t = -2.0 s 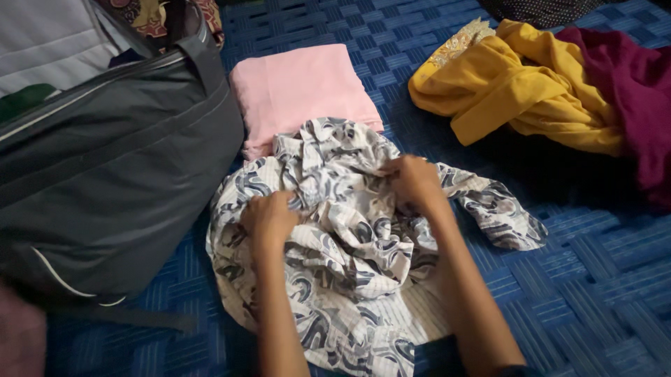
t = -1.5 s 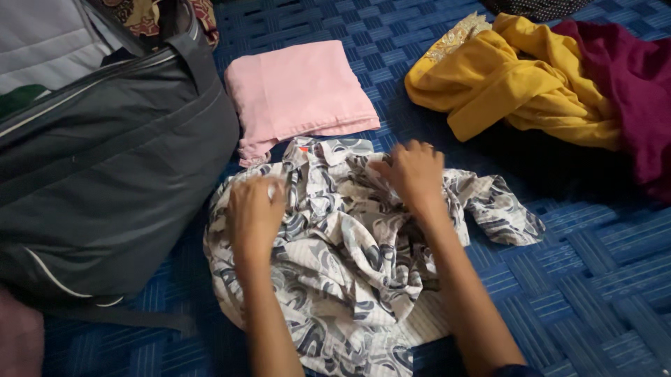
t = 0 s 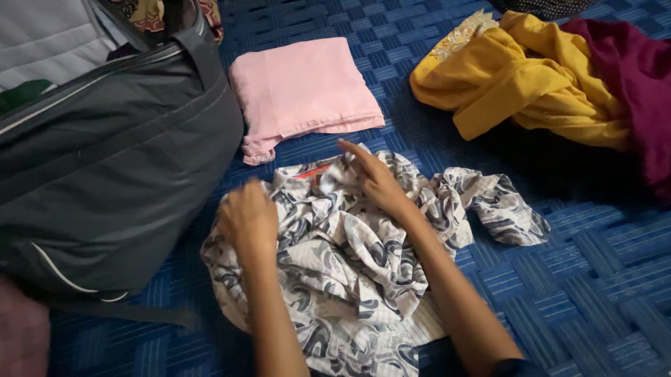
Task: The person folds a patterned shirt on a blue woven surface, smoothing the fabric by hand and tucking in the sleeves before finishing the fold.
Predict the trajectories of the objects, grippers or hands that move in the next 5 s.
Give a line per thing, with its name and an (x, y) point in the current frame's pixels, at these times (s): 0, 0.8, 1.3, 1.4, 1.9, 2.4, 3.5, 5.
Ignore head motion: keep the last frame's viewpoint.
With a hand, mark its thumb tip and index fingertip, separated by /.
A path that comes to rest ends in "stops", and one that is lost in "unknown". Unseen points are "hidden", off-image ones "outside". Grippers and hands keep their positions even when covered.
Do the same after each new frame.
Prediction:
left hand: (263, 187)/(259, 169) (281, 182)/(279, 174) (284, 179)/(279, 172) (288, 179)/(285, 171) (291, 177)/(298, 162) (299, 174)/(300, 164) (314, 168)/(311, 165) (248, 163)/(240, 155)
right hand: (366, 183)/(339, 141) (373, 176)/(390, 173) (384, 157)/(390, 149) (382, 160)/(381, 151) (376, 165)/(373, 156) (372, 162)/(364, 152) (354, 167)/(362, 128) (395, 196)/(401, 182)

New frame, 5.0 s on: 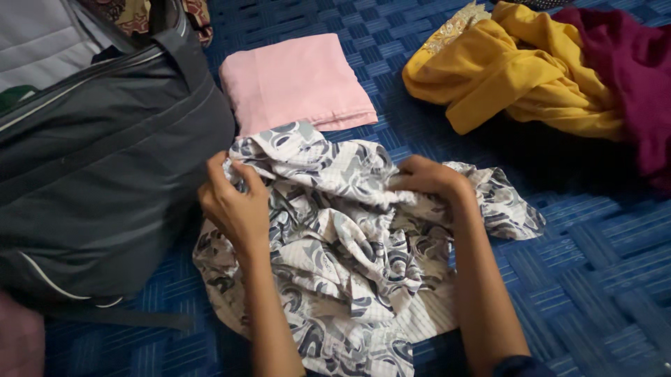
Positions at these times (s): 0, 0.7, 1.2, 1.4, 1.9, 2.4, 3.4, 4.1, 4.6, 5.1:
white and gray patterned shirt: (338, 236) (342, 237) (340, 234) (337, 236) (341, 225) (342, 202) (343, 189) (341, 187) (342, 193) (345, 186)
left hand: (236, 161)/(228, 153) (316, 170)/(293, 126) (289, 168)/(264, 149) (261, 167)/(239, 152) (291, 179)/(256, 155) (302, 178)/(286, 171) (257, 183)/(261, 171) (224, 185)/(227, 172) (268, 197)/(283, 174) (221, 184)/(230, 173)
right hand: (391, 188)/(396, 173) (395, 144)/(386, 132) (343, 158)/(356, 138) (367, 204)/(374, 199) (418, 174)/(413, 158) (423, 176)/(427, 175) (474, 155)/(479, 158) (479, 154)/(468, 151) (430, 206)/(421, 168) (461, 182)/(460, 146)

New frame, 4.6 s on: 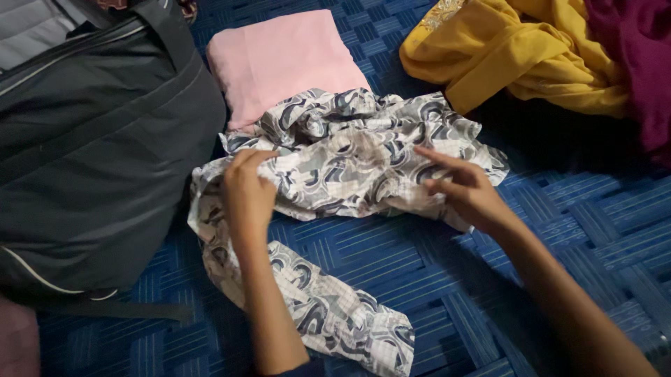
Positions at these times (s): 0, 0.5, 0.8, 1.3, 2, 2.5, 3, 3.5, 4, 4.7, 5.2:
white and gray patterned shirt: (335, 176) (339, 169) (337, 177) (342, 180) (342, 181) (343, 185) (344, 185) (348, 180) (347, 180) (342, 173) (302, 144)
left hand: (259, 181)/(274, 156) (208, 168)/(218, 157) (198, 173)/(198, 164) (207, 181)/(194, 164) (195, 180)/(197, 166) (188, 187)/(188, 170) (192, 177)/(190, 163) (235, 170)/(233, 155) (252, 170)/(245, 155) (215, 162)/(207, 143) (243, 191)/(239, 176)
right hand: (426, 188)/(417, 149) (458, 163)/(457, 126) (420, 200)/(414, 191) (468, 160)/(453, 145) (478, 154)/(470, 140) (467, 173)/(456, 138) (451, 176)/(443, 146) (506, 139)/(503, 131) (522, 133)/(517, 133) (500, 132)/(491, 138) (435, 162)/(486, 100)

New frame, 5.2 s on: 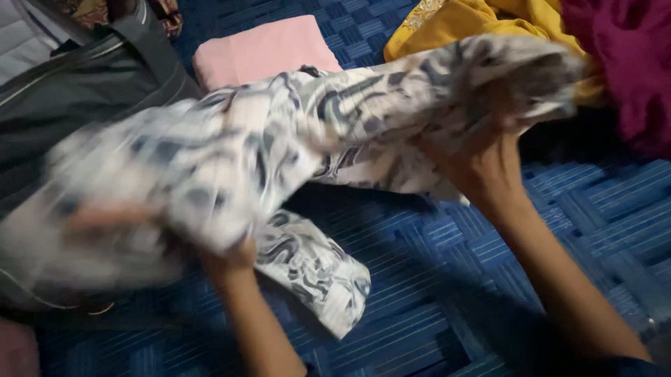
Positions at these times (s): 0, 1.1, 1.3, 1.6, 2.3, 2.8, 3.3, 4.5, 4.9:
white and gray patterned shirt: (288, 147) (332, 203) (335, 198) (341, 208) (333, 202) (334, 203) (337, 199) (338, 178) (339, 173)
left hand: (235, 197)/(231, 182) (151, 181)/(146, 156) (150, 185)/(155, 172) (93, 244)/(104, 220) (260, 172)/(234, 127) (255, 177)/(234, 138) (232, 224)/(209, 227) (305, 200)/(282, 230) (287, 146)/(269, 117)
right hand: (418, 156)/(463, 92) (506, 55)/(500, 63) (540, 36)/(540, 34) (585, 60)/(654, 38) (431, 116)/(423, 105) (376, 271)/(362, 240) (350, 288)/(361, 270) (361, 198)/(358, 197) (385, 200)/(386, 198)

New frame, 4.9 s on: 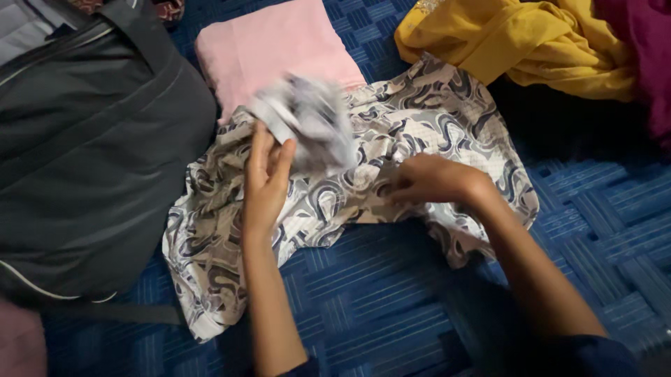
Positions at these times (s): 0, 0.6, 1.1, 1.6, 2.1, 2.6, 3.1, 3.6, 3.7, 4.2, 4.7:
white and gray patterned shirt: (344, 173) (344, 171) (343, 146) (348, 140) (348, 140) (349, 137) (327, 151) (337, 155) (338, 155) (335, 165) (339, 171)
left hand: (290, 144)/(271, 114) (290, 228)/(271, 217) (229, 155)/(225, 148) (259, 179)/(239, 197) (321, 218)/(264, 169) (251, 178)/(245, 163) (144, 184)/(132, 174) (179, 196)/(192, 184) (164, 192)/(177, 184) (159, 197)/(166, 188) (217, 200)/(230, 179)
right hand: (391, 200)/(392, 198) (388, 203)/(393, 202) (420, 126)/(420, 106) (344, 184)/(359, 179) (371, 128)/(369, 148) (351, 173)/(352, 160) (399, 111)/(397, 125) (440, 102)/(440, 89) (450, 100)/(453, 81) (399, 174)/(404, 122) (413, 255)/(417, 253)

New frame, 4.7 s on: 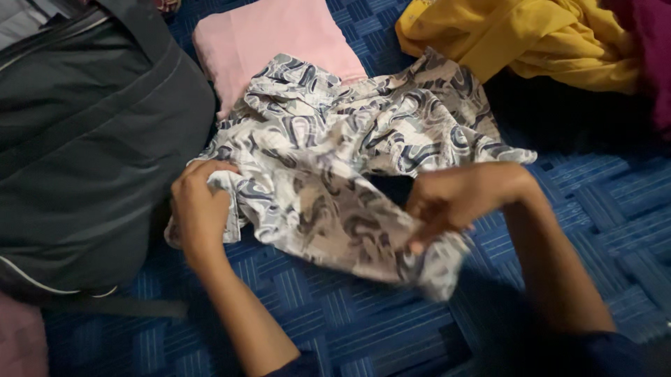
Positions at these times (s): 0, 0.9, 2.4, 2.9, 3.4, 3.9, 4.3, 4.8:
white and gray patterned shirt: (341, 162) (349, 143) (346, 144) (354, 159) (355, 171) (358, 195) (360, 212) (361, 211)
left hand: (215, 192)/(229, 171) (220, 199)/(234, 184) (161, 207)/(149, 205) (128, 223)/(122, 220) (248, 202)/(245, 199) (328, 271)/(311, 266) (346, 321)/(324, 310) (381, 275)/(354, 257)
right hand: (416, 249)/(420, 247) (380, 150)/(382, 112) (480, 180)/(476, 169) (524, 183)/(521, 178) (384, 244)/(374, 204) (407, 295)/(406, 273) (441, 343)/(427, 332) (417, 248)/(412, 235)

